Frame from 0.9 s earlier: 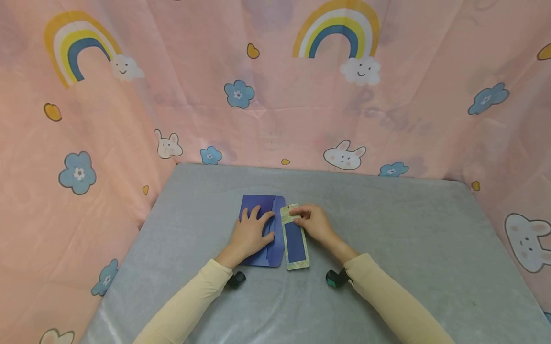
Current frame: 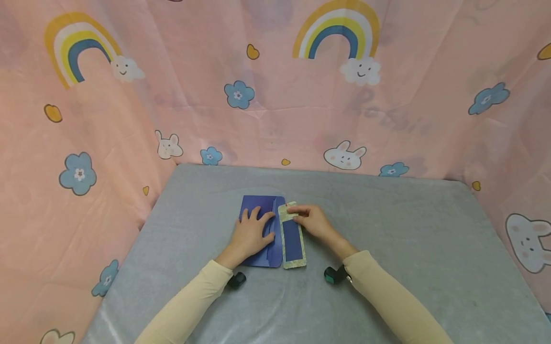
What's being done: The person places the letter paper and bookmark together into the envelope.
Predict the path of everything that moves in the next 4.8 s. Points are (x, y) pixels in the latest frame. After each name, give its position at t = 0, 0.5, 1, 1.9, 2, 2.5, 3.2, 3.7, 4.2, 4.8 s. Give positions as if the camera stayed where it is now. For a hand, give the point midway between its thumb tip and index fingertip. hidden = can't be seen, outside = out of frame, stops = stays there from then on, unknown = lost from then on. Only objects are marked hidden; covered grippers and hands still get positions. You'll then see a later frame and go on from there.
patterned letter paper with blue bookmark: (292, 236) (292, 235) (286, 232) (281, 233) stops
right hand: (298, 214) (296, 210) (294, 208) (291, 211) (290, 211) (287, 210) (286, 210) (296, 213) (295, 218) (294, 220)

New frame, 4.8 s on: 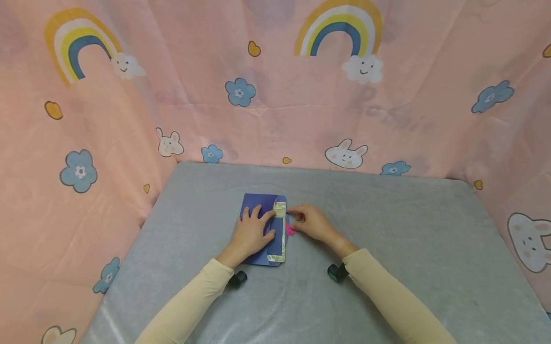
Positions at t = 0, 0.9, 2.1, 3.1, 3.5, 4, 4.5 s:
patterned letter paper with blue bookmark: (279, 232) (278, 233) (274, 233) (270, 241) hidden hidden hidden
right hand: (295, 218) (290, 219) (283, 215) stops

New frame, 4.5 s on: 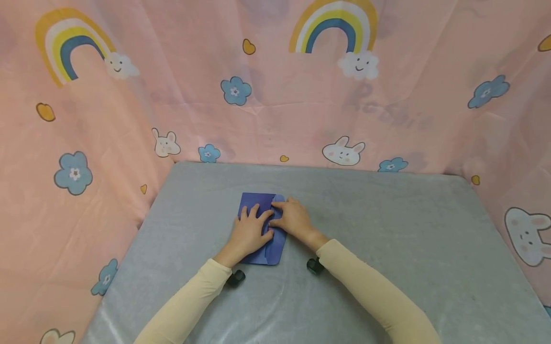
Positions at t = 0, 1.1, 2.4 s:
right hand: (278, 213) (301, 208) (278, 217)

